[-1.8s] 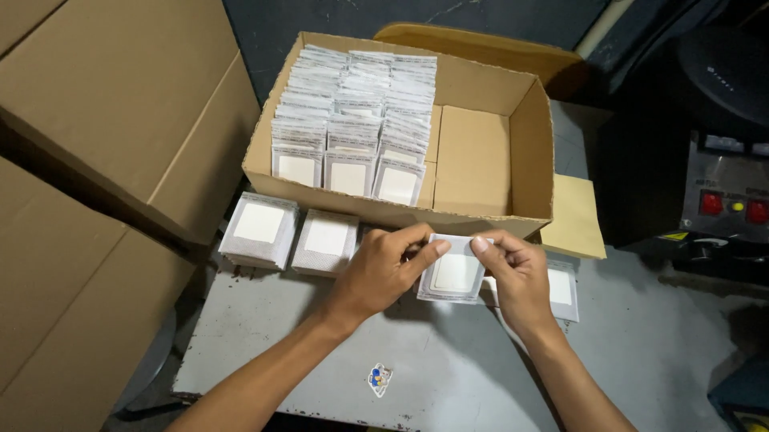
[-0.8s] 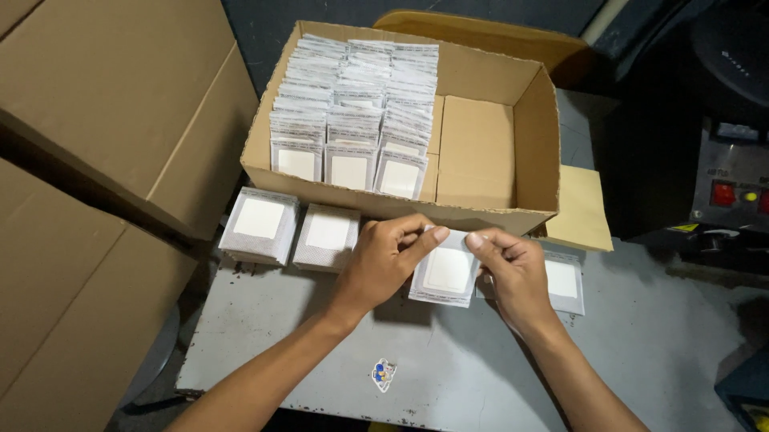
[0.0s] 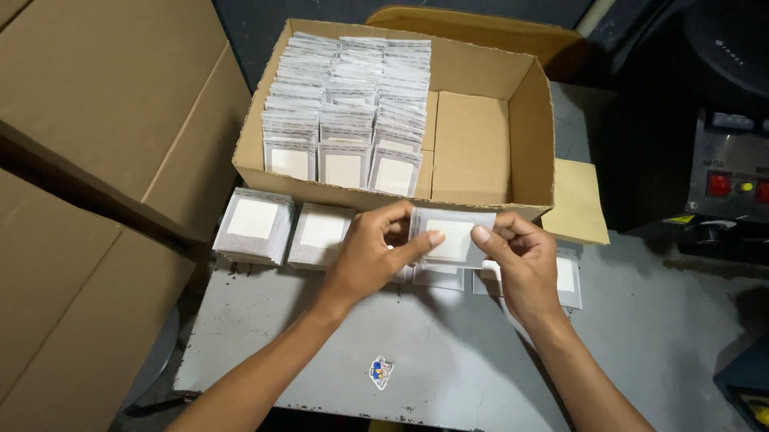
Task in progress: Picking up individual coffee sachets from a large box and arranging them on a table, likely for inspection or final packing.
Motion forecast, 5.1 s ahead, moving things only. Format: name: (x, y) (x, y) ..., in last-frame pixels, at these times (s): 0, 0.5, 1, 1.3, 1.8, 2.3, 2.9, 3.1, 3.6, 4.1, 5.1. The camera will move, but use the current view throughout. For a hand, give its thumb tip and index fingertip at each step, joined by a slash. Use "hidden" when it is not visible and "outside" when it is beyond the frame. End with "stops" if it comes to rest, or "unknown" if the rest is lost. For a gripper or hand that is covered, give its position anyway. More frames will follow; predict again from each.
white coffee sachet: (452, 239) (454, 246) (457, 242) (440, 239) (456, 236) (458, 226) (461, 217) (467, 213) (466, 209) (453, 216) (461, 233)
left hand: (446, 238)/(430, 238) (453, 263)/(438, 242) (451, 256)/(428, 261) (427, 225)/(416, 239) (447, 238)/(421, 253) (449, 250)/(424, 268) (442, 251)/(432, 266) (440, 245)/(437, 262) (435, 226)/(432, 239) (434, 235)/(426, 250) (436, 255)/(428, 262)
right hand: (478, 232)/(478, 234) (481, 229)/(481, 228) (478, 233)/(477, 226) (443, 256)/(440, 244) (467, 238)/(463, 242) (457, 241)/(460, 219) (464, 237)/(464, 212) (473, 239)/(474, 214) (465, 244)/(466, 211) (468, 247)/(451, 215) (461, 249)/(454, 221)

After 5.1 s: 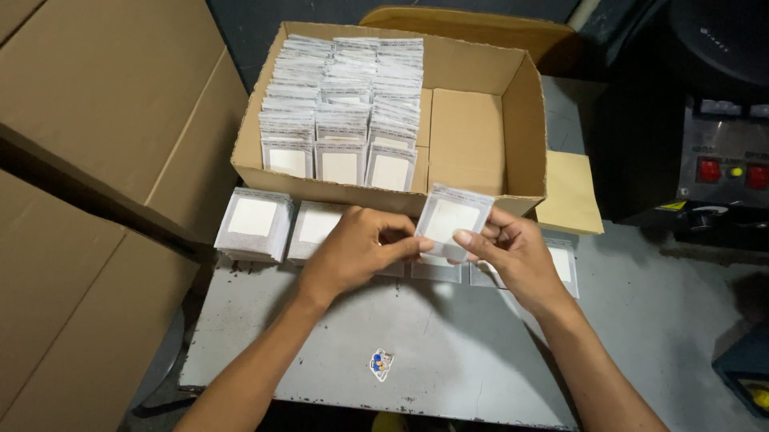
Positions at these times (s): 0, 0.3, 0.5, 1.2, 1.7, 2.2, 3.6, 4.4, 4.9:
white coffee sachet: (452, 223) (447, 231) (433, 244) (437, 265) (444, 231) (462, 216) (395, 229) (306, 245) (313, 238)
left hand: (428, 245)/(421, 252) (437, 246)/(420, 243) (422, 223)/(406, 244) (423, 232)/(422, 249) (424, 226)/(423, 241) (435, 250)/(427, 250) (287, 224)/(293, 208) (271, 270)/(286, 242) (284, 264)/(288, 228)
right hand: (452, 238)/(446, 212) (452, 243)/(447, 218) (435, 262)/(427, 235) (444, 245)/(439, 241) (452, 239)/(451, 231) (472, 224)/(472, 214) (410, 245)/(407, 236) (327, 252)/(340, 233) (329, 246)/(352, 230)

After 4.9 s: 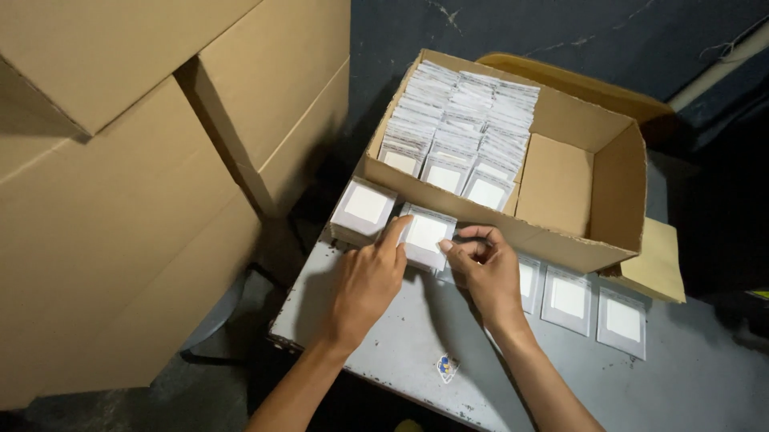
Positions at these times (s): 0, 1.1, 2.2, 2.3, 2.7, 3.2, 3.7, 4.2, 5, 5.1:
left hand: (399, 249)/(410, 219) (399, 245)/(411, 219) (379, 241)/(399, 215) (374, 239)/(394, 213) (390, 244)/(407, 223) (393, 243)/(408, 224) (426, 206)/(436, 192) (422, 155)/(435, 156) (428, 156)/(445, 159) (432, 163)/(445, 165)
right hand: (441, 244)/(459, 236) (441, 238)/(453, 227) (427, 257)/(441, 227) (422, 267)/(434, 233) (417, 261)/(419, 238) (415, 260)/(418, 241) (488, 227)/(491, 215) (472, 182)/(469, 166) (452, 192)/(462, 168) (454, 192)/(464, 169)

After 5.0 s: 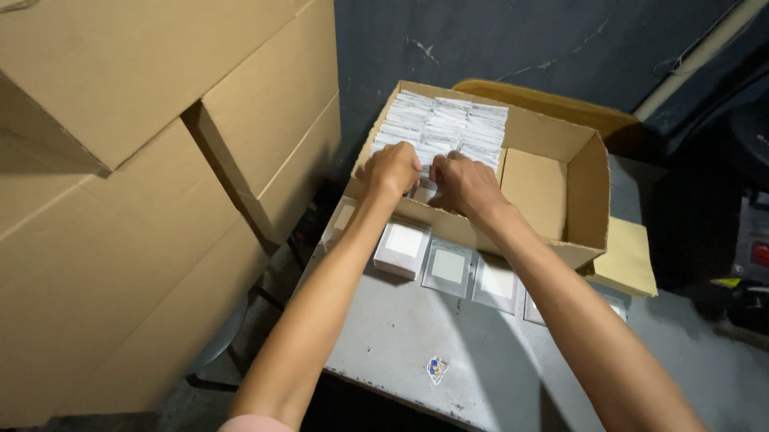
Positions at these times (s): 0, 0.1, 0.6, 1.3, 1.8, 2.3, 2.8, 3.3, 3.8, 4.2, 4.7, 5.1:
white coffee sachet: (423, 188) (424, 187) (463, 170) (514, 237) (507, 258) (509, 266) (515, 250) (523, 264) (506, 265) (488, 240) (499, 245) (516, 234)
left hand: (407, 172)/(422, 174) (412, 178)/(423, 179) (444, 175)/(445, 149) (498, 220)/(495, 224) (509, 249)/(502, 249) (500, 238)/(502, 258) (505, 243)/(501, 244) (522, 259)/(510, 259) (497, 240)/(498, 252) (471, 218)/(479, 229) (490, 229)/(489, 236) (520, 260)/(504, 213)
right hand: (432, 203)/(439, 181) (433, 204)/(441, 182) (481, 170)/(482, 155) (537, 237)/(525, 241) (530, 244)/(527, 246) (532, 249)/(520, 255) (517, 258)/(525, 258) (527, 252)/(522, 256) (532, 251)/(518, 258) (507, 264)/(502, 267) (505, 266)/(504, 272) (522, 251)/(528, 248)

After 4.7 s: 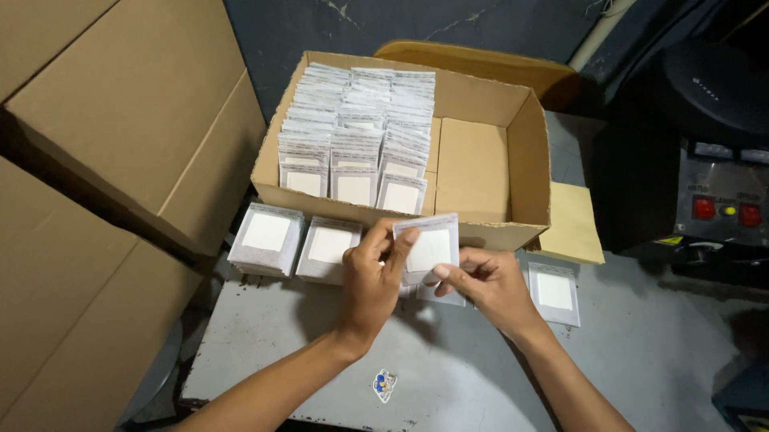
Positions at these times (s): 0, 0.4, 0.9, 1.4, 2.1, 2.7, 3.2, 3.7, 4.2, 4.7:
white coffee sachet: (427, 248) (445, 232) (454, 221) (452, 238) (449, 259) (440, 258) (438, 296) (456, 272) (446, 254) (453, 236)
left hand: (411, 233)/(413, 240) (450, 267)/(427, 210) (439, 252)/(423, 215) (433, 242)/(429, 237) (439, 246)/(431, 251) (419, 231)/(426, 242) (449, 257)/(454, 257) (451, 264)/(441, 256) (437, 243)/(424, 244) (452, 261)/(437, 243)
right hand: (437, 270)/(437, 276) (456, 248)/(462, 242) (469, 239)/(477, 213) (444, 259)/(451, 240) (455, 246)/(452, 248) (483, 236)/(466, 243) (457, 278)/(451, 269) (458, 258)/(465, 237) (488, 229)/(498, 212) (472, 239)/(472, 226)

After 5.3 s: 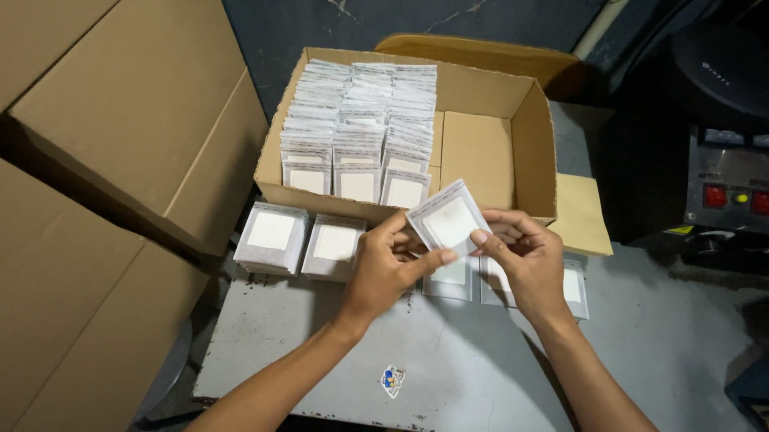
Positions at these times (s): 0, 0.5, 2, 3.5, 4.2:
white coffee sachet: (449, 222) (450, 249) (452, 259) (463, 223) (472, 222)
left hand: (457, 254)/(434, 227) (452, 250)/(441, 258) (450, 246)/(429, 262) (418, 222)/(433, 236) (448, 267)/(440, 231)
right hand: (471, 235)/(479, 213) (475, 237)/(488, 205) (464, 249)/(463, 250) (482, 225)/(468, 233) (498, 222)/(484, 228)

